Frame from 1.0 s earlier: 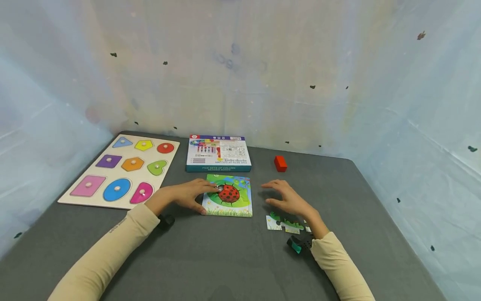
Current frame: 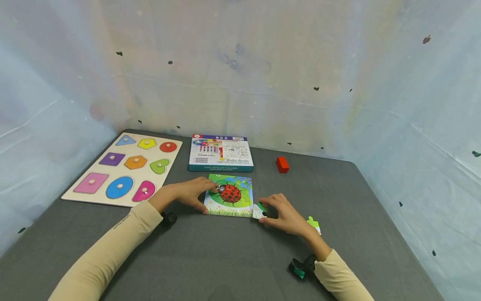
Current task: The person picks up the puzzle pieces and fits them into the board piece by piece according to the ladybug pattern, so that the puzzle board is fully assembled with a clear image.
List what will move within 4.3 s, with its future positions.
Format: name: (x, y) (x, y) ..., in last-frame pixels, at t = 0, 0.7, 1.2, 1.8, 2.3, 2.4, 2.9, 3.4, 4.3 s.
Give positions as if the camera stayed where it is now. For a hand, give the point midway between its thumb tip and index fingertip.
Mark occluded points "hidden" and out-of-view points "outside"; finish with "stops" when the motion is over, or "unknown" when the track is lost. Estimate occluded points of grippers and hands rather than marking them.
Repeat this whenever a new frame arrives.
white and dark green puzzle piece: (260, 211) (214, 202) (212, 203) (213, 204) (212, 204) stops
right hand: (256, 213) (214, 205) (210, 203) (214, 201) (214, 203) (214, 203) (214, 204) (218, 202) (288, 225)

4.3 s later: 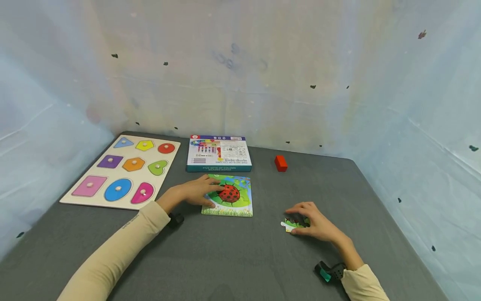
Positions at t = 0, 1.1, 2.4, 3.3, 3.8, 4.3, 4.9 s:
green puzzle piece with ladybug legs: (292, 225) (259, 209) (228, 206) stops
left hand: (217, 198) (217, 199) (219, 200) (221, 200) (219, 201) (225, 200) (229, 203)
right hand: (287, 223) (254, 212) (223, 206) (223, 207) (229, 197) stops

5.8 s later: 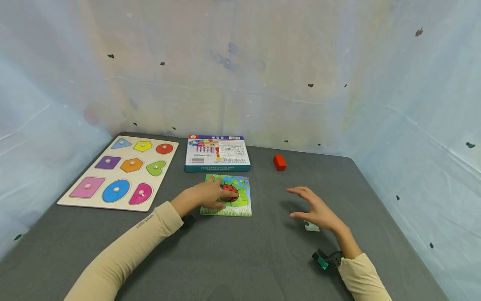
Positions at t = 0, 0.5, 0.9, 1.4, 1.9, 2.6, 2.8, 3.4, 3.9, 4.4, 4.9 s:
lime green and white puzzle piece: (311, 226) (311, 226) (311, 223) (312, 225) (290, 216) (245, 203) (242, 204) stops
right hand: (287, 205) (310, 215) (310, 225) (308, 224) (287, 216) (242, 204) stops

